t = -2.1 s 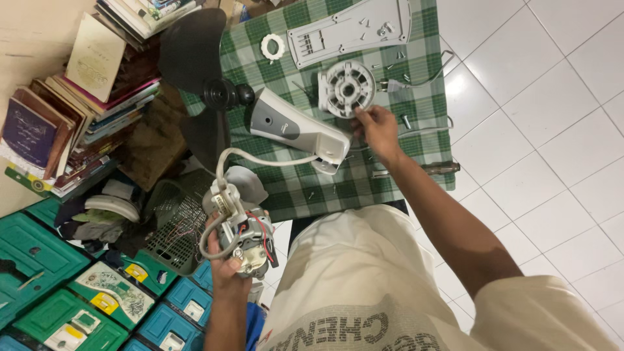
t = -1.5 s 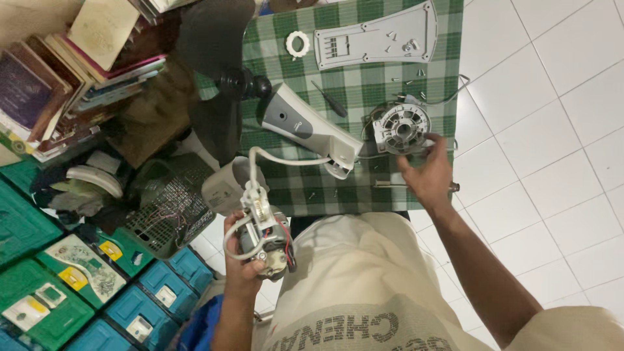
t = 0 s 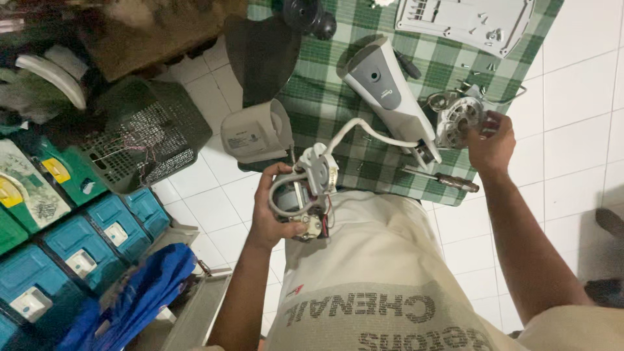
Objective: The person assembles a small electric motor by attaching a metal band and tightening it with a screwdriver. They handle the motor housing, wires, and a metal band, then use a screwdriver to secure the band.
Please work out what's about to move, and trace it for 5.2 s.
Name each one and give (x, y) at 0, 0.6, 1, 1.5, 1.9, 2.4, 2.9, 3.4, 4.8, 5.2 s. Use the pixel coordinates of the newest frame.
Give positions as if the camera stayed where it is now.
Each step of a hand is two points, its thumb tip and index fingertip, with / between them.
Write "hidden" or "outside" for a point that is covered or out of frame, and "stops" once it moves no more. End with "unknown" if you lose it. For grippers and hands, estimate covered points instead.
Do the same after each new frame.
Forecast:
electric fan motor with wires and bracket: (300, 197) (308, 202) (313, 206) (321, 211) (329, 211) (327, 214) (313, 206) (339, 205) (352, 204) (342, 209)
round white plastic motor cover: (460, 121) (451, 94) (452, 106) stops
white and grey fan stand column: (390, 99) (390, 99) (390, 99) (390, 99) (390, 99) (390, 99) (390, 99) (415, 113) (406, 113) (406, 113)
left hand: (304, 224)/(290, 169) (309, 227)/(295, 165) (312, 231)/(298, 169) (309, 234)/(323, 175) (312, 228)/(331, 170) (314, 230)/(334, 182) (299, 219)/(321, 173) (331, 224)/(340, 175) (349, 243)/(353, 173) (317, 234)/(353, 174)
right hand: (465, 128)/(490, 115) (467, 103)/(478, 92) (445, 135)/(448, 127) (432, 164)/(435, 154) (412, 164)/(420, 168) (429, 166)/(432, 164) (432, 171)/(437, 171) (421, 166)/(449, 149) (371, 234)/(375, 224) (413, 228)/(412, 217)

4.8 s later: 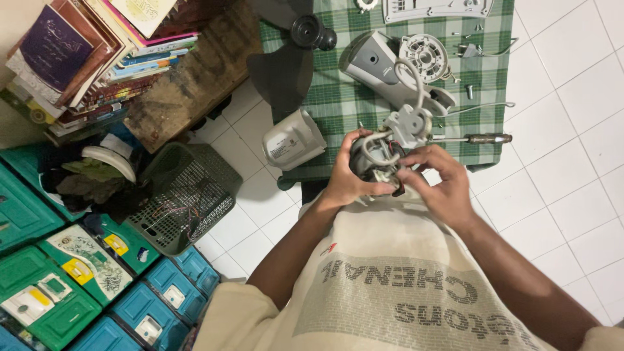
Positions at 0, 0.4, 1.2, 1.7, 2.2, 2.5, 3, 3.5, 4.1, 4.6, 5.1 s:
electric fan motor with wires and bracket: (378, 158) (371, 163) (371, 163) (370, 164) (385, 156) (383, 153) (384, 153) (390, 152) (393, 153) (398, 151) (383, 150)
left hand: (388, 191)/(370, 134) (358, 186)/(370, 136) (346, 177)/(375, 134) (348, 183)/(377, 138) (394, 196)/(376, 131) (406, 186)/(371, 127) (408, 191)/(375, 127) (415, 181)/(377, 124) (412, 193)/(380, 123) (413, 195)/(380, 121) (393, 185)/(374, 125)
right hand: (403, 176)/(404, 166) (437, 158)/(432, 150) (430, 166)/(427, 157) (427, 168)/(424, 161) (409, 179)/(408, 170) (413, 178)/(411, 170) (413, 178)/(411, 165) (406, 189)/(401, 163) (403, 181)/(409, 162) (406, 179)/(412, 162) (411, 162)/(409, 152)

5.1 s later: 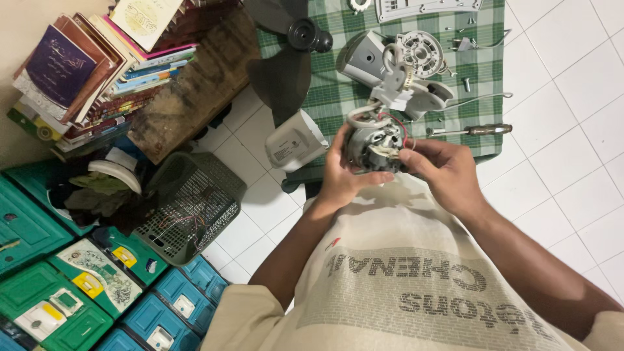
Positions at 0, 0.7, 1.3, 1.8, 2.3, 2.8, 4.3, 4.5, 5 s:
electric fan motor with wires and bracket: (376, 143) (394, 141) (417, 139) (442, 133) (442, 122) (391, 133) (328, 177) (334, 168) (387, 139)
left hand: (388, 177)/(366, 119) (414, 173)/(383, 119) (402, 155)/(376, 126) (429, 174)/(404, 135) (425, 157)/(405, 129) (364, 150)/(358, 138) (310, 200)/(304, 182) (317, 191)/(307, 176) (369, 159)/(350, 140)
right hand: (405, 154)/(403, 144) (421, 166)/(421, 135) (460, 144)/(435, 119) (491, 110)/(437, 111) (496, 101)/(441, 104) (442, 74)/(425, 77) (376, 144)/(377, 143) (378, 142)/(378, 139) (429, 114)/(429, 109)

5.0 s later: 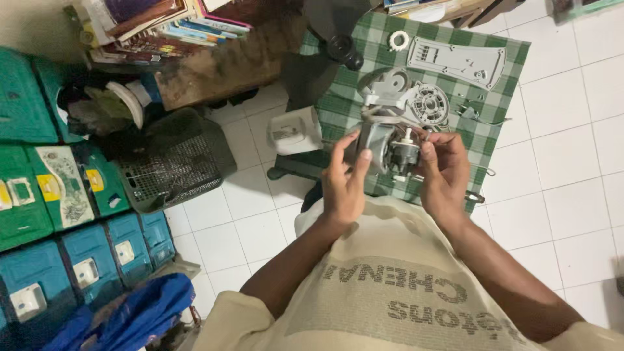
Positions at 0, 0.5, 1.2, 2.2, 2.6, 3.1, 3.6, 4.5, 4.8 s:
electric fan motor with wires and bracket: (388, 148) (402, 142) (372, 134) (365, 127) (362, 128) (357, 128) stops
small metal screw: hidden hidden (422, 148) (397, 159) (386, 162) (392, 171) (393, 170) (392, 169) hidden
left hand: (367, 154)/(358, 136) (404, 174)/(389, 116) (344, 144)/(346, 112) (336, 134)/(345, 114) (334, 134)/(344, 116) (330, 133)/(341, 116) stops
right hand: (429, 144)/(431, 141) (447, 144)/(444, 141) (433, 157)/(430, 154) (397, 163)/(395, 146) (389, 165)/(386, 159) (398, 170)/(404, 169) (397, 175)/(404, 166) (399, 172)/(400, 162) (404, 173)/(404, 164)

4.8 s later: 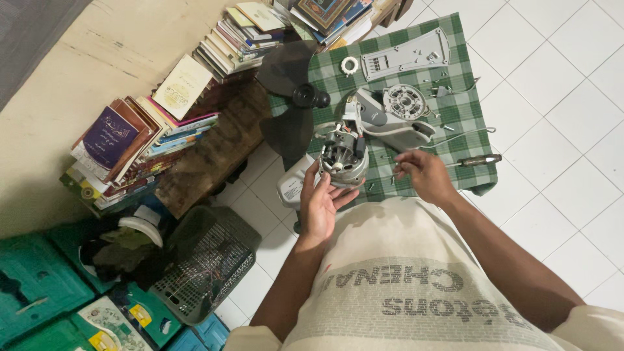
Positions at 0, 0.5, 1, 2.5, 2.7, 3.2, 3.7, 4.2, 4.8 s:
small metal screw: hidden hidden hidden hidden hidden hidden (388, 167) (371, 172) hidden
right hand: (404, 164)/(399, 157) (409, 162)/(403, 157) (408, 163)/(400, 156) (409, 168)/(404, 163) (413, 166)/(404, 160) (414, 168)/(410, 162) (399, 176)/(389, 167) (379, 176)/(375, 169) (374, 174)/(368, 173)

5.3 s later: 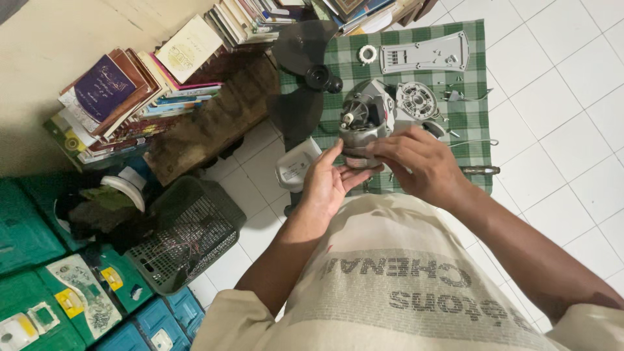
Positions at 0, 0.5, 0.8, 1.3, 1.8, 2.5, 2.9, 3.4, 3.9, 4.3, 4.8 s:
electric fan motor with wires and bracket: (363, 132) (356, 131) (350, 134) (339, 144) (340, 151) (359, 151) (384, 142) (388, 136) (394, 137) (399, 133) (398, 130)
left hand: (335, 140)/(357, 146) (348, 149)/(360, 150) (350, 156)/(349, 145) (341, 167)/(337, 151) (344, 171)/(343, 157) (364, 165)/(376, 160) (390, 158)/(398, 157) (399, 153)/(403, 155) (407, 154)/(407, 151) stops
right hand: (382, 160)/(371, 148) (376, 161)/(368, 131) (379, 170)/(381, 121) (394, 207)/(397, 200) (365, 207)/(366, 201) (424, 176)/(428, 172) (426, 164)/(436, 157) (432, 161)/(443, 158) (430, 158)/(438, 149) (433, 157)/(445, 148) (439, 160)/(450, 152)

